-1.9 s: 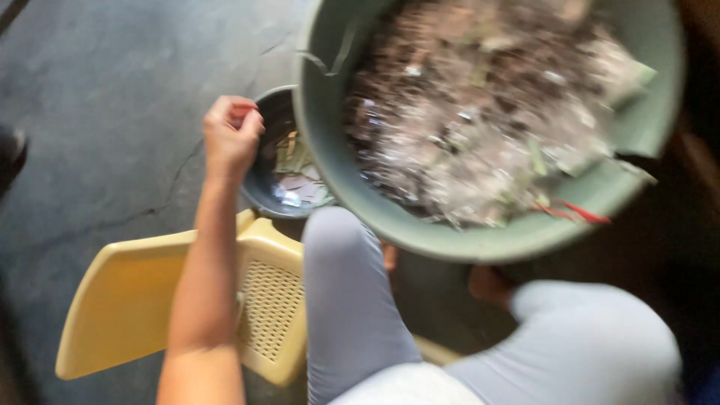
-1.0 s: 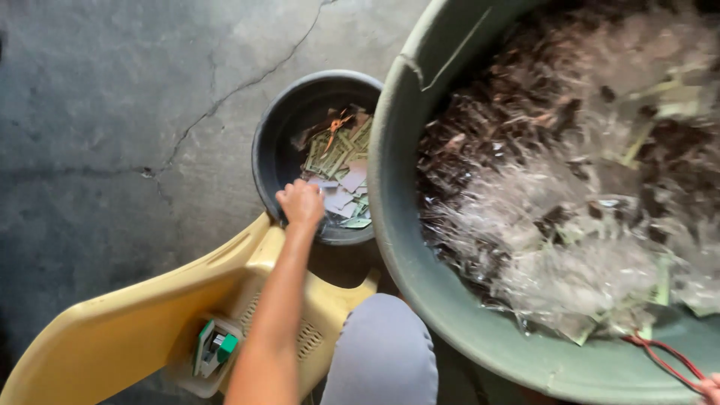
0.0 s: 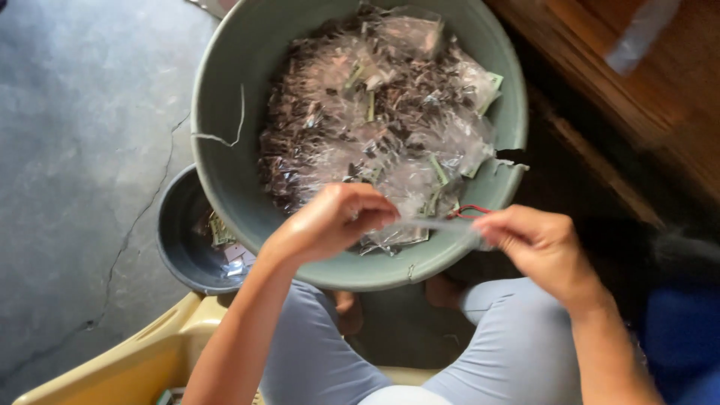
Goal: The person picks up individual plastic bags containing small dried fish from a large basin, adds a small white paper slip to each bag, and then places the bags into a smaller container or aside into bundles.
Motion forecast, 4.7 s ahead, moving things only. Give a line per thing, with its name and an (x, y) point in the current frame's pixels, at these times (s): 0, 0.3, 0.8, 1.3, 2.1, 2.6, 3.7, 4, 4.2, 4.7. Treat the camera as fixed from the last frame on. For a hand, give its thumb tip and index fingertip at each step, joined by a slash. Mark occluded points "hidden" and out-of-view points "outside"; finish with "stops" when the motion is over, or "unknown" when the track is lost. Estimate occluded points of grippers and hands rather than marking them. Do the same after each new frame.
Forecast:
thin clear plastic strip: (436, 225) (462, 207) (458, 221) (527, 175) (446, 186) hidden (524, 195) hidden hidden hidden
bundle of labelled clear plastic bags: hidden hidden hidden hidden (448, 190) (456, 197) (474, 209) (481, 209) (467, 216) (459, 212)
labelled clear plastic bag: hidden hidden hidden hidden hidden hidden (402, 219) (387, 194) (415, 213) (422, 186)
left hand: (389, 217)/(397, 221) (490, 241)/(480, 242) (453, 224)/(449, 235) (423, 183)/(421, 178) (436, 194)/(443, 174) (450, 194)/(451, 189) (405, 219)/(412, 200) (403, 187)/(395, 184) (424, 204)/(423, 188) (417, 190)/(418, 181)
right hand: (484, 235)/(478, 227) (475, 190)/(448, 187) (458, 229)/(459, 224) (525, 181)/(529, 179) (450, 183)/(449, 184) (457, 178)/(458, 190) (553, 178)/(558, 171) (498, 180)/(504, 176) (439, 195)/(443, 189) (454, 182)/(456, 179)

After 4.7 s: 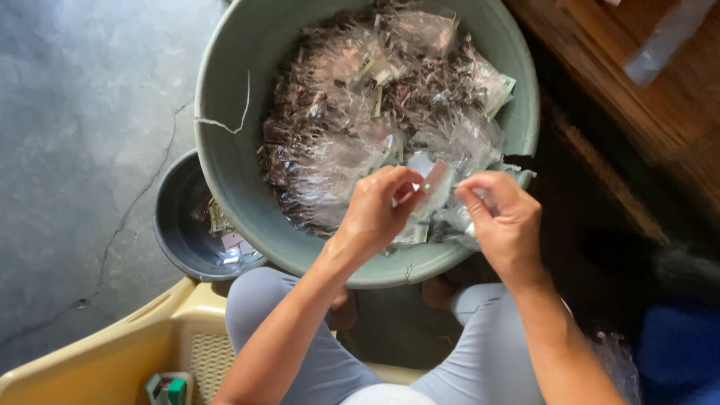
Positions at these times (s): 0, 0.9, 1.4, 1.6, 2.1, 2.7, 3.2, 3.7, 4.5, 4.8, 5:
bundle of labelled clear plastic bags: (461, 219) (434, 213) (446, 227) (443, 217) (434, 227) (438, 229) (449, 207) (442, 208) (423, 214) (424, 228) (426, 227)
labelled clear plastic bag: (425, 189) (434, 211) hidden hidden hidden hidden hidden hidden hidden hidden hidden
labelled clear plastic bag: hidden hidden (352, 166) (348, 172) (409, 181) (440, 189) (447, 197) hidden hidden hidden hidden
labelled clear plastic bag: hidden hidden hidden hidden hidden (326, 180) (326, 180) (326, 180) (360, 166) (419, 190) (423, 190)
left hand: (419, 193)/(421, 184) (411, 185)/(411, 183) (432, 210)/(424, 210) (360, 174)/(362, 171) (409, 202)/(405, 189) (431, 214)/(446, 190) (438, 204)/(439, 200) (403, 184)/(420, 166) (370, 181)/(375, 174) (419, 207)/(431, 191) (419, 202)/(433, 194)
right hand: (458, 187)/(461, 185) (457, 207)/(463, 202) (520, 198)/(520, 198) (490, 199)/(492, 200) (447, 200)/(449, 200) (453, 197)/(449, 201) (451, 214)/(454, 207) (506, 203)/(509, 192) (441, 199)/(441, 194) (434, 198)/(431, 200) (431, 200)/(428, 195)

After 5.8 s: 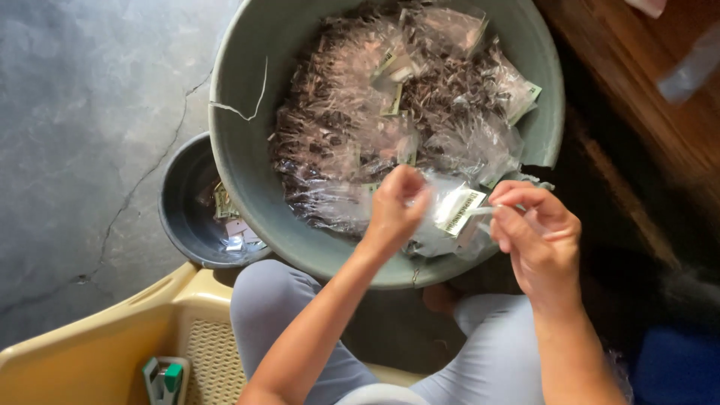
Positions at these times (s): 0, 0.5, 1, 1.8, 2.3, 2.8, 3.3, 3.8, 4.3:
bundle of labelled clear plastic bags: (448, 217) (440, 213) (440, 227) (447, 217) (453, 212) (443, 229) (447, 224) (426, 202) (439, 201)
labelled clear plastic bag: (343, 205) (357, 177) (441, 193) hidden hidden hidden hidden hidden hidden
labelled clear plastic bag: hidden (392, 140) (392, 140) (392, 140) (389, 131) (437, 188) (453, 179) hidden hidden
left hand: (427, 193)/(419, 186) (374, 198)/(372, 194) (433, 217)/(448, 196) (469, 201)/(469, 188) (388, 167)/(391, 162) (422, 205)/(427, 180) (440, 207)/(456, 192) (469, 206)/(475, 202) (352, 175)/(339, 162)
right hand: (497, 207)/(501, 204) (461, 207)/(467, 202) (453, 201)/(450, 203) (504, 224)/(507, 227) (493, 214)/(491, 206) (458, 202)/(460, 198) (453, 202)/(456, 189) (478, 208)/(476, 195) (487, 201)/(489, 199)

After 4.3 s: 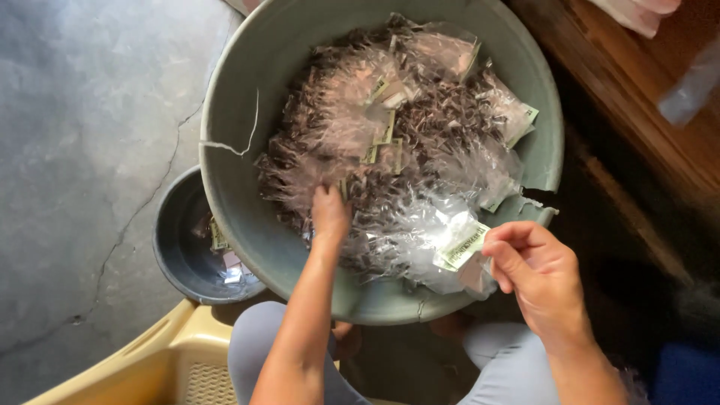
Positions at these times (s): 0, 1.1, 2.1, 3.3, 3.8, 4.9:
thin clear plastic strip: hidden hidden (480, 247) hidden hidden (472, 232)
bundle of labelled clear plastic bags: (441, 244) (447, 254) (449, 245) (448, 259) (447, 253) (449, 240)
labelled clear plastic bag: (321, 186) (447, 227) hidden hidden hidden hidden
labelled clear plastic bag: (362, 126) (362, 126) (362, 126) (446, 214) (447, 229) hidden
labelled clear plastic bag: hidden hidden hidden (353, 157) (353, 157) (390, 164)
left hand: (350, 204)/(336, 192) (445, 241)/(462, 241) (457, 189)/(453, 183) (444, 236)/(459, 226) (444, 239)/(448, 238) (389, 180)/(394, 171)
right hand: (492, 244)/(493, 242) (451, 244)/(449, 235) (496, 252)/(493, 262) (463, 232)/(463, 229) (463, 243)/(462, 233) (480, 239)/(482, 239)

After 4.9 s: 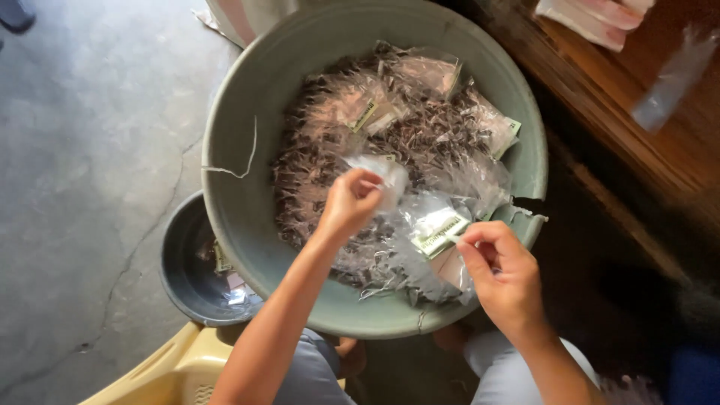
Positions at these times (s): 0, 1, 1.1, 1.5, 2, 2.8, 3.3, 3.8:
thin clear plastic strip: (454, 239) hidden hidden hidden hidden (465, 249) (458, 239) hidden
bundle of labelled clear plastic bags: (433, 247) (438, 257) (438, 258) (438, 250) (422, 236) (441, 239) (440, 242) (442, 261)
labelled clear plastic bag: (379, 178) (434, 212) (435, 214) (436, 216) hidden hidden hidden hidden
labelled clear plastic bag: (378, 174) (378, 174) (378, 174) (378, 174) (378, 174) (378, 169) (352, 163) (416, 219)
left hand: (378, 193)/(383, 185) (432, 242)/(443, 228) (432, 241)/(443, 225) (439, 243)/(443, 241) (448, 247)/(458, 243) (396, 177)/(396, 171) (351, 174)/(353, 170) (387, 235)/(398, 234)
right hand: (463, 245)/(465, 245) (446, 230)/(445, 231) (448, 230)/(449, 232) (445, 240)/(444, 226) (448, 246)/(458, 261) (483, 261)/(491, 253) (470, 243)/(470, 239) (454, 224)/(458, 226)

